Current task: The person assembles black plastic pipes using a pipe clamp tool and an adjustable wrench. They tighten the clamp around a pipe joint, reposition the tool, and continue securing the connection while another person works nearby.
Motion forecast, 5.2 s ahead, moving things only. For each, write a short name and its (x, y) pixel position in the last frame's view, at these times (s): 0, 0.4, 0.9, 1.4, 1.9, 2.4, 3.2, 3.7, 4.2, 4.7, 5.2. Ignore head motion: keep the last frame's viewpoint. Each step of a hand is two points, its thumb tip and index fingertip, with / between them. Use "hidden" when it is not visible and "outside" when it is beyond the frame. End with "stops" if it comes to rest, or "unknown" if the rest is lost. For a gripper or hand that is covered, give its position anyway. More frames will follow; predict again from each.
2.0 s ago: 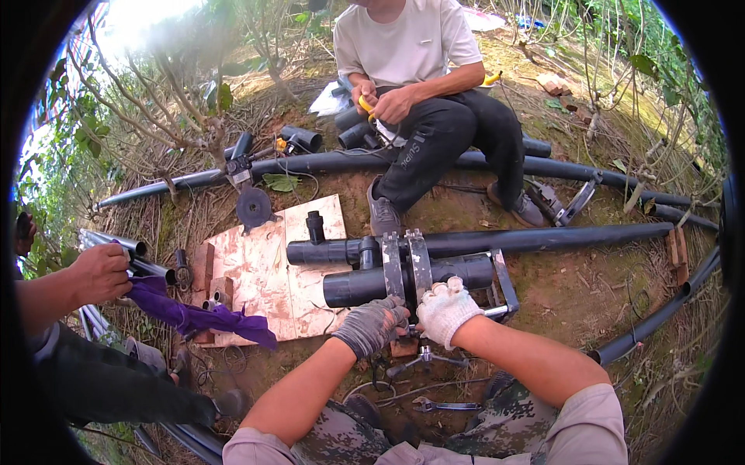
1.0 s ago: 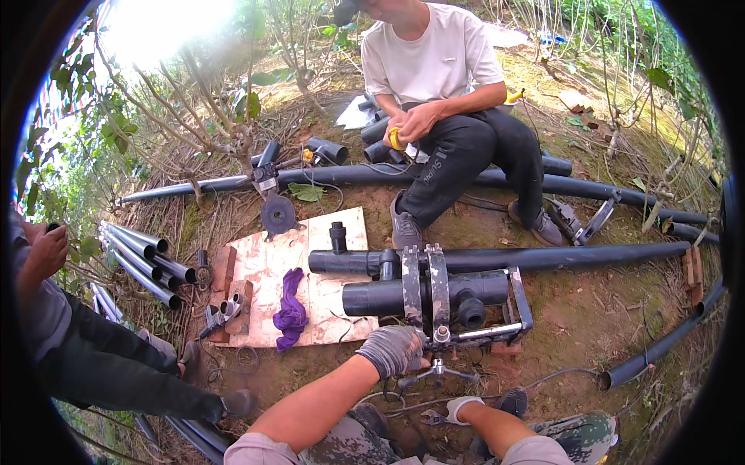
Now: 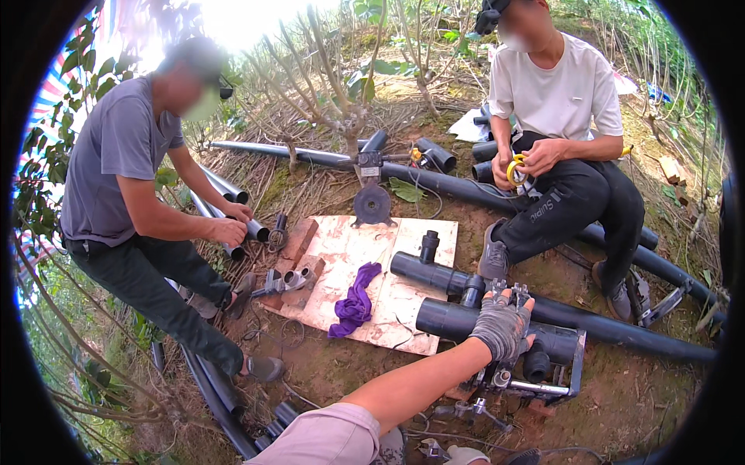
adjustable wrench: (435, 451) (450, 403) (497, 402) (548, 386) (530, 386) (521, 370) (510, 388) (539, 384) (489, 396) (476, 384) (518, 397)
right hand: (445, 464)/(450, 457) (461, 442)/(469, 439) (483, 401)/(478, 407) (536, 404)/(545, 404) (491, 398)/(481, 403) (494, 397)/(492, 406) (473, 391)/(468, 396) (519, 401)/(520, 409) (476, 394)/(471, 398) (469, 383)/(468, 384) (516, 404)/(518, 410)

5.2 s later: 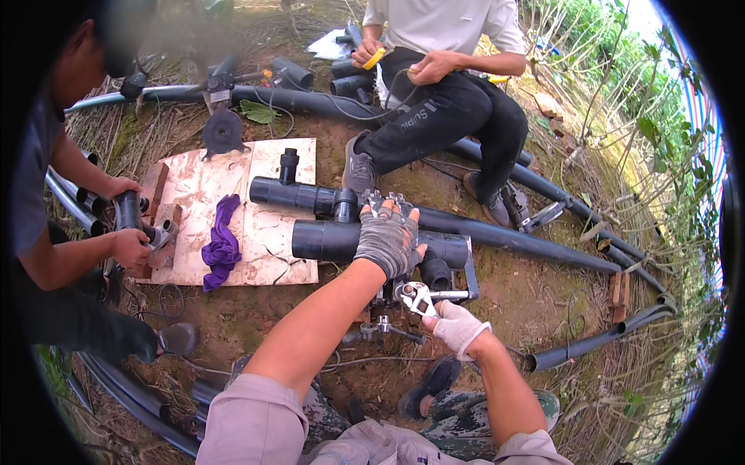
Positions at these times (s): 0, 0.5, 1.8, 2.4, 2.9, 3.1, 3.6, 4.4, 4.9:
adjustable wrench: (431, 312) (383, 371) (397, 399) stops
metal pipe clamp with hinged jaws and crank: (392, 252) (393, 246) (395, 253) (395, 255) (393, 248) (397, 238) (390, 231) (385, 222) (383, 238)
left hand: (424, 247)/(412, 210) (417, 303)/(416, 292) (395, 295)/(370, 264) (382, 304)/(374, 278) (383, 299)/(373, 277) (383, 275)/(373, 255) (411, 157)/(394, 145) (428, 248)/(429, 212) (406, 263)/(421, 248)
right hand: (425, 318)/(428, 323) (378, 379)/(389, 375) (415, 307)/(413, 286) (400, 345)/(408, 331) (397, 298)/(397, 290) (403, 281)/(401, 273) (413, 167)/(416, 138) (404, 137)/(410, 127) (393, 149)/(403, 135)

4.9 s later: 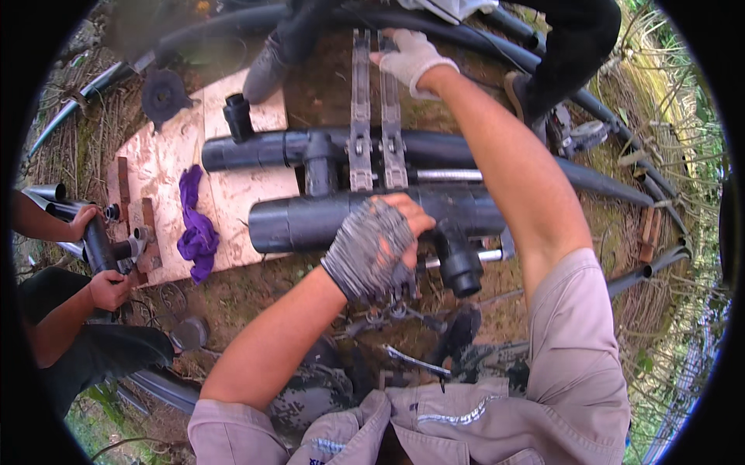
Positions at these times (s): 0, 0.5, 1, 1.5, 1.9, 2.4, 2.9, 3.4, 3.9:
metal pipe clamp with hinged jaws and crank: (380, 180) (382, 230) (373, 230) (381, 222) (379, 231) (379, 236) (377, 227) (386, 235) (384, 226)
left hand: (411, 242)/(432, 223) (391, 298)/(394, 287) (410, 317)/(402, 297) (417, 260)/(396, 248) (419, 289)/(401, 271) (412, 307)/(401, 281) (409, 285)/(400, 267) (419, 293)/(406, 267) (413, 316)/(412, 286)
right hand: (376, 56)/(390, 32) (492, 244)/(493, 233) (463, 315)/(462, 295) (418, 310)/(419, 297) (373, 326)/(379, 303) (357, 331)/(365, 314) (419, 301)/(419, 294) (365, 328)/(374, 310) (347, 311)/(348, 309)

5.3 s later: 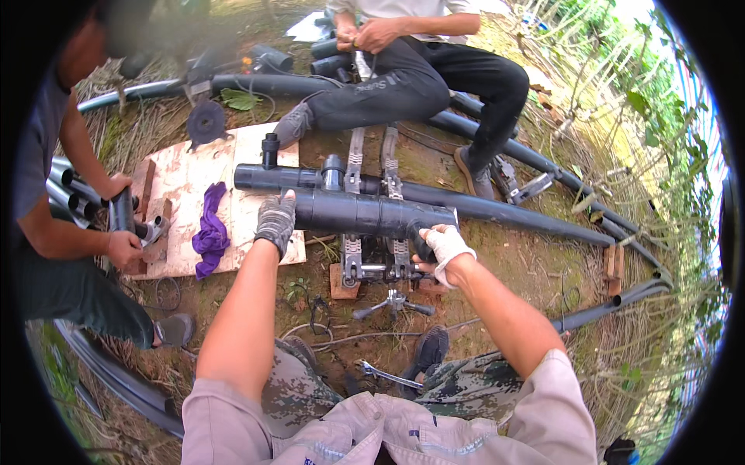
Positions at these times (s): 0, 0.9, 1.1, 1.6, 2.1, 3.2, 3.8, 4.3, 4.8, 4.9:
long black joined pipe with tee branch: (368, 215) (464, 322) (488, 351) (484, 434) (494, 435) hidden hidden hidden hidden hidden
short black pipe tee fitting: hidden hidden hidden hidden hidden (221, 386) (207, 343) (402, 228) (371, 224) (344, 219)
left hand: (288, 192)/(278, 201) (471, 301)/(471, 289) (439, 292)/(438, 284) (356, 223)/(352, 217) (244, 219)/(244, 211) (235, 378)/(247, 397) (232, 376)/(217, 364) (357, 296)/(342, 216) (330, 211)/(316, 180) (301, 210)/(292, 184)
right hand: (418, 229)/(428, 227) (475, 368)/(473, 370) (474, 389)/(470, 392) (463, 435)/(456, 428) (476, 422)/(465, 420) (503, 329)/(504, 329) (501, 294)/(502, 293) (501, 253)/(497, 219) (423, 227)/(420, 209) (408, 206)/(404, 194)

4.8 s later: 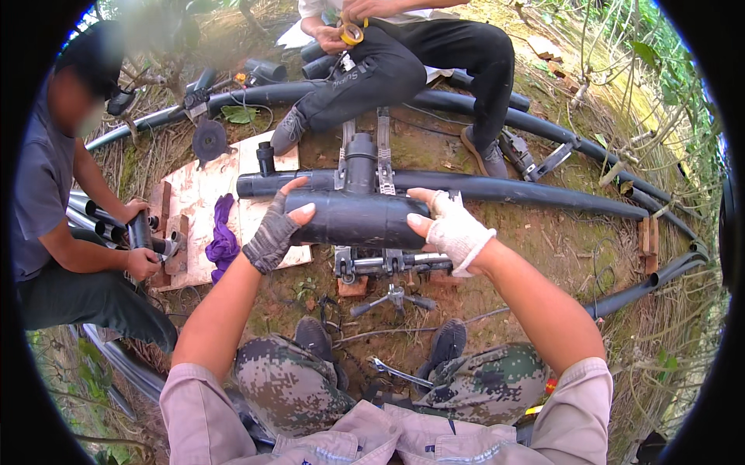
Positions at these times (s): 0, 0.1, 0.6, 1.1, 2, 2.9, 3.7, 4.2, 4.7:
short black pipe tee fitting: (355, 220) (332, 216) (321, 220) (316, 211) (316, 219) (314, 220) (313, 224) (318, 223) (309, 202)
metal pipe clamp with hinged jaws and crank: (374, 248) (374, 248) (374, 248) (388, 236) (355, 205) (371, 206) (382, 218) (370, 220) (350, 212)
left hand: (309, 210)/(303, 181) (288, 212)/(286, 188) (286, 224)/(284, 207) (289, 225)/(283, 207) (284, 216)/(282, 211) (286, 218)/(280, 207) (286, 218)/(282, 208) (280, 209)/(277, 204) (251, 197)/(248, 204)
right hand: (406, 218)/(410, 199) (394, 197)/(396, 185) (391, 129)/(398, 116) (366, 120)/(370, 121) (370, 89)/(383, 81) (341, 229)/(337, 219) (348, 281)/(330, 275) (329, 278)/(316, 265) (295, 272)/(299, 258)

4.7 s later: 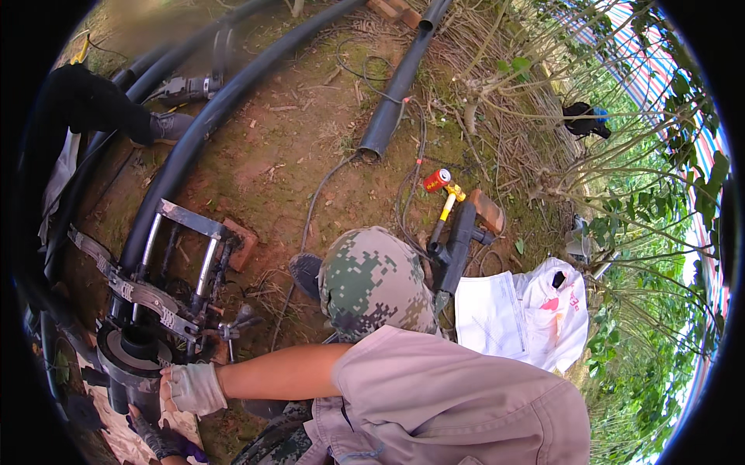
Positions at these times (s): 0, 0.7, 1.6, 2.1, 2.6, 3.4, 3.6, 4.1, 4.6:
short black pipe tee fitting: (138, 346) (132, 357) (144, 377) stops
left hand: (128, 407)/(135, 406) (168, 417)/(153, 395) (167, 355)/(178, 349) (168, 356)/(178, 348) (183, 339)/(186, 342) (185, 341)/(182, 342) (186, 342)/(186, 342) (175, 344)/(189, 335) (166, 349)/(188, 354)
right hand: (188, 413)/(175, 407) (184, 421)/(165, 409) (185, 372)/(171, 366) (170, 354)/(163, 347) (121, 319)/(101, 299) (106, 358)/(94, 334) (106, 356)/(93, 331) (96, 334)/(85, 316) (229, 397)/(205, 387)

